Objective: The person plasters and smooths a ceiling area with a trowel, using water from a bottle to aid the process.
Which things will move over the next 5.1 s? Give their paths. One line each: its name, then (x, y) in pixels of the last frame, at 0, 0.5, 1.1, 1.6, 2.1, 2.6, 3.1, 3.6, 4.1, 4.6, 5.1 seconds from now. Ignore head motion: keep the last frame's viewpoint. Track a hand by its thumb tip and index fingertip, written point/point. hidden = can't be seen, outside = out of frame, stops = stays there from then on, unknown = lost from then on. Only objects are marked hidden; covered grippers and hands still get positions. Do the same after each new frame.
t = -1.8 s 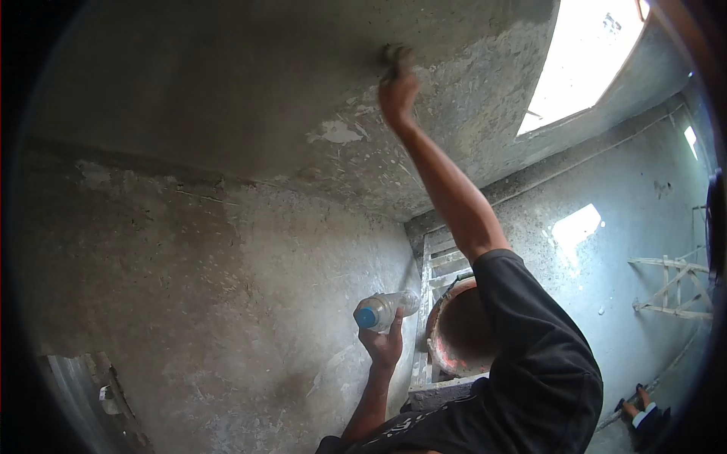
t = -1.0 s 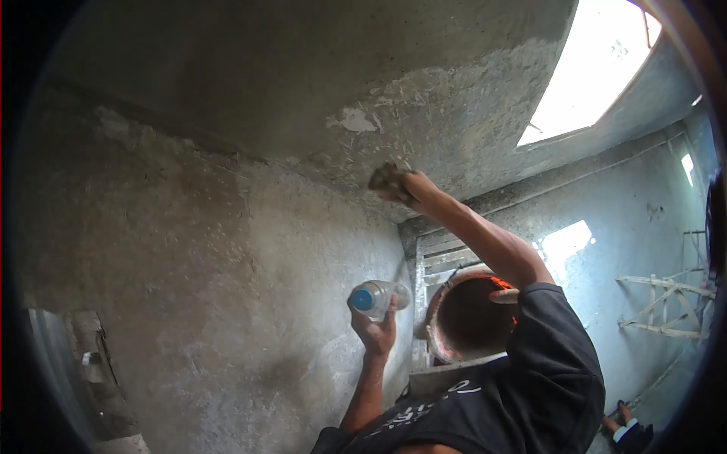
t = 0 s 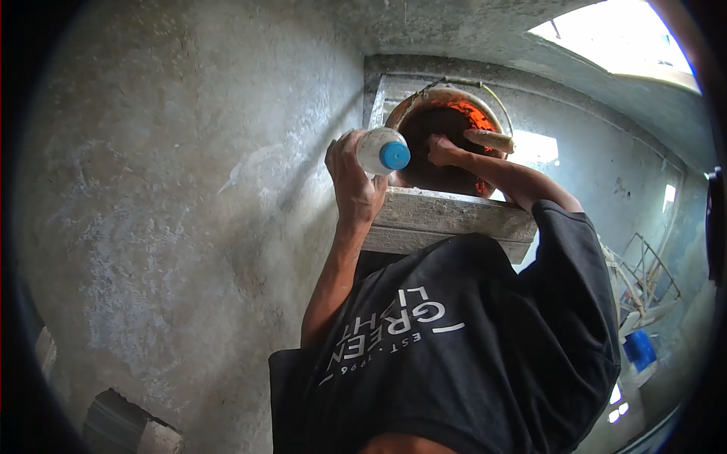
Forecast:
clear plastic bottle with blue cap: (381, 152) (380, 150) (380, 149) (374, 152) (412, 100) (405, 79) (383, 76) (390, 66) (387, 64) (374, 69) (359, 74)
flat cement-coated smoothing pad: (431, 149) (425, 163) (426, 164) (454, 83) outside hidden hidden hidden hidden hidden hidden
left hand: (385, 158)/(363, 133) (384, 158)/(361, 128) (385, 155)/(362, 128) (382, 156)/(361, 134) (427, 113)/(401, 78) (423, 92)/(395, 55) (405, 86)/(374, 52) (413, 77)/(383, 42) (411, 74)/(380, 42) (404, 78)/(367, 49) (386, 81)/(353, 55)
right hand: (426, 158)/(426, 152) (430, 154)/(421, 149) (422, 166)/(421, 167) (458, 88)/(446, 76) outside unknown

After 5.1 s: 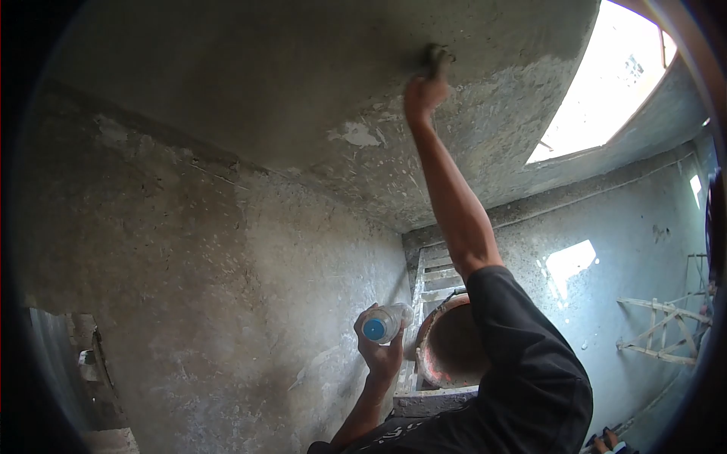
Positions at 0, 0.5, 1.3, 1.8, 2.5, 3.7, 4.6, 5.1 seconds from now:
clear plastic bottle with blue cap: (383, 323) (384, 342) (407, 358) (412, 357) (413, 356) (422, 355) (418, 362) (418, 361)
flat cement-coated smoothing pad: (437, 61) (432, 257) (461, 331) hidden hidden (484, 218) (510, 29) (522, 33)
left hand: (403, 323)/(376, 310) (401, 344)/(375, 333) (412, 361)/(390, 353) (413, 360)/(392, 350) (414, 361)/(395, 349) (430, 359)/(411, 345) (427, 368)/(410, 349) (429, 368)/(411, 350)
right hand: (429, 77)/(447, 54) (428, 254)/(426, 249) (461, 338)/(459, 334) (456, 339)/(452, 336) (447, 342)/(451, 346) (482, 221)/(480, 213) (503, 27)/(504, 20) (506, 33)/(509, 15)

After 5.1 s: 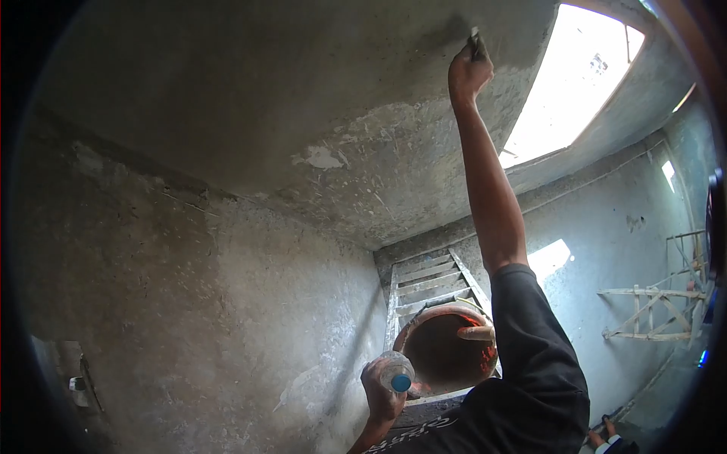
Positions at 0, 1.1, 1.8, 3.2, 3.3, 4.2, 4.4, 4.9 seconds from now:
flat cement-coated smoothing pad: (476, 48) (454, 61) (450, 27) (443, 352) (445, 346) (439, 343) (434, 345) (433, 342)
left hand: (407, 378)/(387, 362) (406, 378)/(387, 361) (407, 379)/(389, 362) (392, 378)/(372, 373) stops
right hand: (459, 48)/(463, 31) (447, 61)/(455, 40) (443, 36)/(456, 14) (444, 356)/(442, 352) (439, 352)/(440, 349) (422, 355)/(422, 354) stops

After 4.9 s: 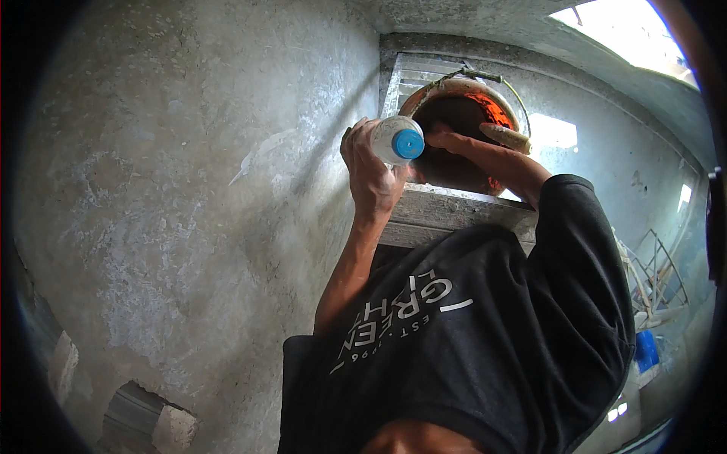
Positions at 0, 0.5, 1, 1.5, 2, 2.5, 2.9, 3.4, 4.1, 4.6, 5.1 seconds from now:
flat cement-coated smoothing pad: (436, 133) (442, 134) outside hidden hidden hidden hidden hidden hidden hidden hidden
right hand: (419, 138)/(419, 136) (439, 134)/(428, 129) outside unknown

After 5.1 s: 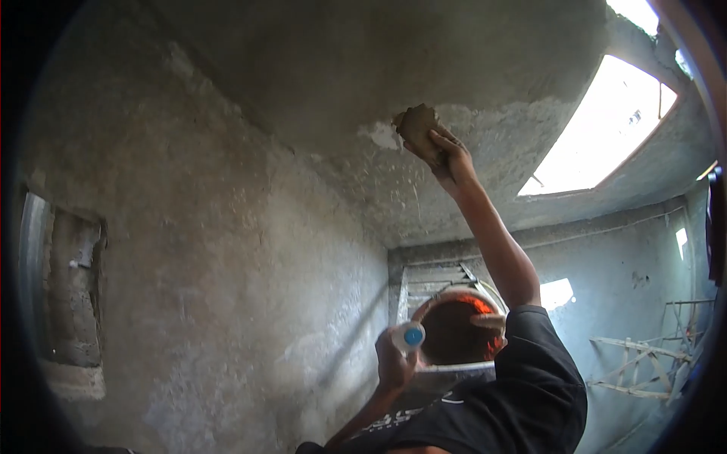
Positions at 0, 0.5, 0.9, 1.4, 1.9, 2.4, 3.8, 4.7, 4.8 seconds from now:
flat cement-coated smoothing pad: (419, 132) (490, 264) (486, 319) (468, 312) (463, 316) (462, 329) hidden (445, 336) (448, 326)
right hand: (435, 131)/(425, 120) (492, 276)/(485, 250) (484, 324)/(472, 312) (463, 314)/(458, 306) (471, 309)/(463, 307) (466, 326)/(466, 311) (442, 346)/(439, 339) (444, 330)/(438, 327) (448, 324)/(442, 317)

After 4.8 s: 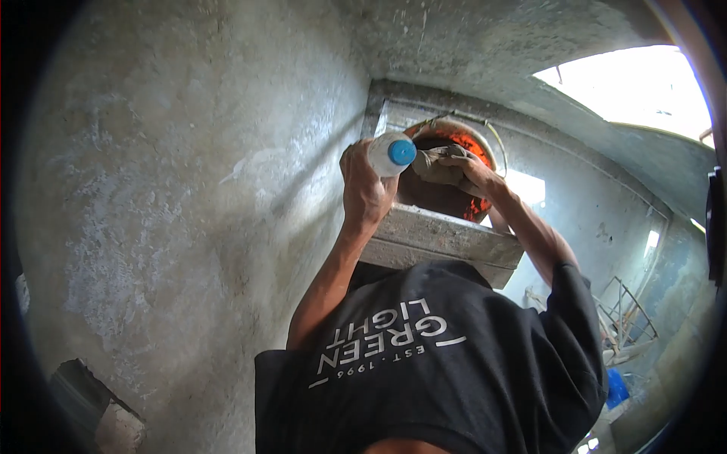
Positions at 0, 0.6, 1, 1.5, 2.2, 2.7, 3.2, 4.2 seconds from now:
flat cement-coated smoothing pad: (440, 165) (513, 61) hidden hidden hidden hidden hidden hidden
left hand: (396, 166)/(373, 140) (395, 172)/(368, 142) (400, 175)/(381, 147) stops
right hand: (441, 161)/(433, 151) (528, 62)/(521, 48) unknown

